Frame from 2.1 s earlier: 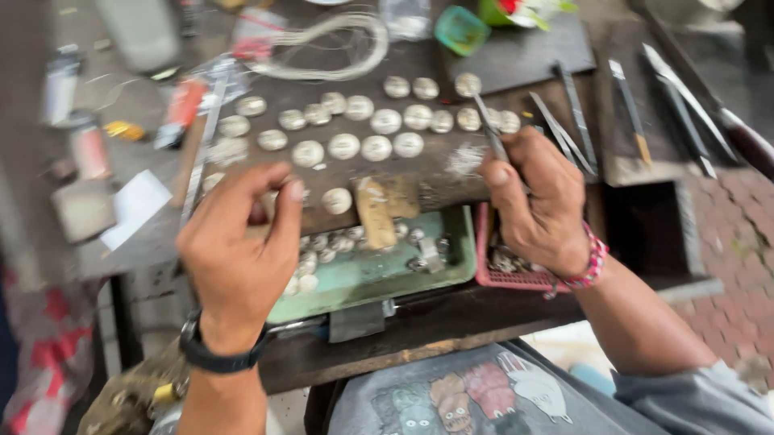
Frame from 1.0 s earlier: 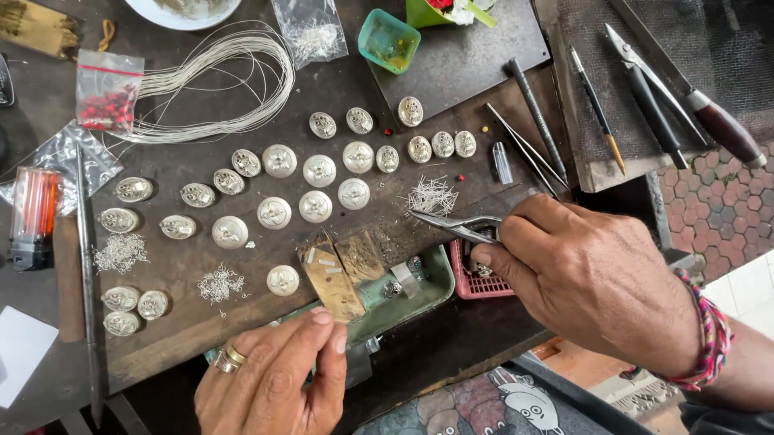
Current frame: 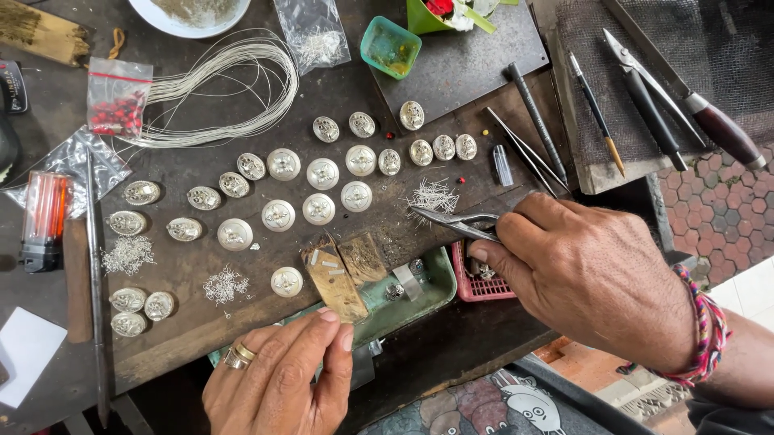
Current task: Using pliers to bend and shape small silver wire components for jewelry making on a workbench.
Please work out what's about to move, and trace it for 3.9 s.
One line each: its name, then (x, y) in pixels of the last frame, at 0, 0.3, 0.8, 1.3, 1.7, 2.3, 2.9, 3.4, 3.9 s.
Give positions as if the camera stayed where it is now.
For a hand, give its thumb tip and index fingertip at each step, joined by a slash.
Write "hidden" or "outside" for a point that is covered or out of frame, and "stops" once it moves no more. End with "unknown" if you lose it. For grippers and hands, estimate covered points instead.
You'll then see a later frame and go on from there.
steel needle-nose pliers: (467, 226) (462, 228) (358, 330) (415, 343) (420, 410) (423, 415) (344, 345) (342, 362) (343, 364)
small silver wire piece: hidden hidden hidden hidden hidden hidden (270, 383) (278, 359) (280, 361)
left hand: (344, 325)/(334, 314) (340, 332)/(329, 324) (271, 354)/(286, 322) (336, 359)/(337, 337) (378, 365)/(361, 325) (378, 355)/(385, 332) (248, 383)/(265, 371) (227, 385)/(251, 366) (233, 389)/(252, 370)
right hand: (478, 249)/(526, 253) (478, 254)/(529, 261) (372, 361)/(415, 334) (422, 382)/(441, 337) (391, 378)/(442, 381) (381, 369)/(433, 384) (362, 363)/(390, 368) (351, 367)/(392, 375) (353, 367)/(388, 383)

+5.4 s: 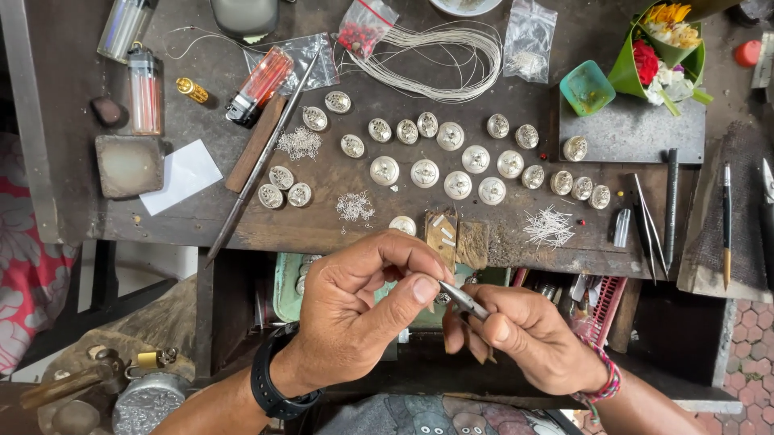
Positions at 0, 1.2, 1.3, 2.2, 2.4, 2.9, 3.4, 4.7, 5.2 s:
steel needle-nose pliers: (474, 308) (477, 296) (476, 299) (483, 298) (481, 294) (482, 295) (503, 298) (501, 302) (489, 309)
small silver wire piece: (439, 282) (440, 280) (441, 282) (447, 280) (445, 278) (445, 276) (455, 281) (459, 281) (453, 280)
left hand: (430, 281)/(439, 280) (436, 284)/(441, 281) (438, 282)/(442, 283) (446, 284)/(457, 274) (446, 284)/(455, 273) (448, 282)/(456, 274) (455, 278)/(457, 272) (460, 287)/(468, 276) (454, 287)/(460, 274)
right hand: (495, 327)/(482, 353) (474, 319)/(492, 300) (484, 325)/(492, 311) (487, 322)/(497, 302) (482, 318)/(501, 299) (485, 320)/(499, 305) (521, 321)/(542, 324) (515, 323)/(515, 322) (497, 327)/(504, 332)

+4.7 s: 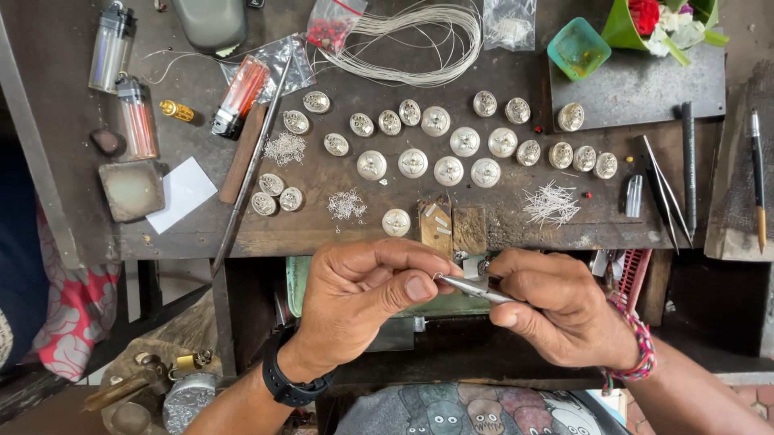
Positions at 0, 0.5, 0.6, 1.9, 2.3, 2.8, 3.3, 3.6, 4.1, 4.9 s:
steel needle-nose pliers: (486, 292) (474, 300) (473, 300) (466, 300) (466, 297) (454, 290) (450, 300) (450, 300) (450, 299) (469, 301)
small silver wire piece: (438, 275) (430, 276) (429, 274) (428, 272) (427, 270) (408, 264) (406, 271) (406, 271) (407, 270) (419, 277)
left hand: (432, 284)/(442, 270) (425, 284)/(430, 270) (424, 283)/(427, 272) (423, 279)/(428, 269) (423, 281)/(425, 266) (395, 260)/(390, 243) (394, 257)/(387, 238) (394, 259)/(383, 238) (395, 258)/(385, 238) (404, 270)/(409, 262)
right hand: (498, 313)/(505, 311) (478, 320)/(495, 322) (474, 320)/(492, 323) (468, 320)/(485, 322) (469, 317)/(480, 317) (459, 312)/(467, 312) (465, 316)/(446, 341) (465, 317)/(448, 343) (466, 314)/(463, 342) (491, 312)/(514, 341)

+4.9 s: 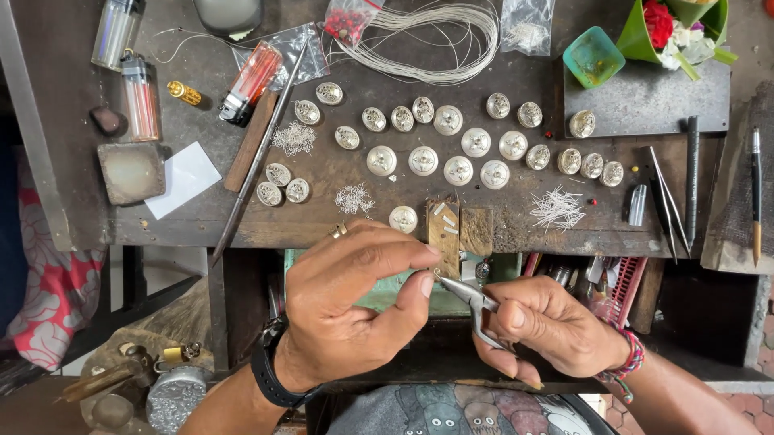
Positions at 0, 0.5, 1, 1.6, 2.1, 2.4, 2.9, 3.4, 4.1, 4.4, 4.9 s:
steel needle-nose pliers: (480, 301) (480, 302) (477, 303) (465, 307) (467, 307) (472, 300) (472, 288) (471, 286) (470, 288) (472, 282) (476, 283)
small silver wire piece: (435, 274) (435, 276) (433, 273) (430, 272) (427, 274) (432, 271) (433, 260) (431, 256) (428, 263) (433, 258) (434, 258)
left hand: (426, 266)/(432, 258) (430, 262)/(435, 266) (426, 268)/(431, 263) (421, 267)/(425, 263) (417, 282)/(427, 257) (424, 268)/(430, 273) (424, 258)/(439, 256) (419, 258)/(433, 255) (423, 259)/(429, 264) (427, 258)/(435, 256) (438, 266)/(438, 234)
right hand: (505, 312)/(524, 342) (506, 314)/(523, 342) (500, 316)/(517, 343) (481, 326)/(483, 353) (485, 326)/(484, 352) (491, 317)/(490, 347) (480, 308)/(484, 300) (481, 307)/(487, 303) (480, 310)/(484, 310) (481, 305)/(487, 295) (489, 306)/(494, 303)

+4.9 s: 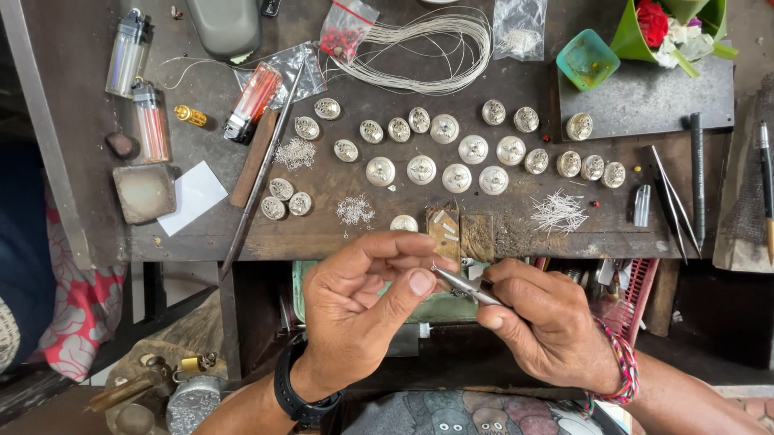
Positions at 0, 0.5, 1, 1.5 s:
steel needle-nose pliers: (475, 291) (480, 296) (509, 278) (579, 283)
small silver wire piece: (433, 267) (434, 272) (460, 248) (534, 240)
left hand: (431, 277)/(431, 245) (436, 277)/(438, 263) (422, 264)/(411, 232) (438, 289)/(435, 269)
right hand: (487, 314)/(494, 310) (489, 320)/(500, 320) (540, 306)/(541, 309) (590, 308)/(612, 328)

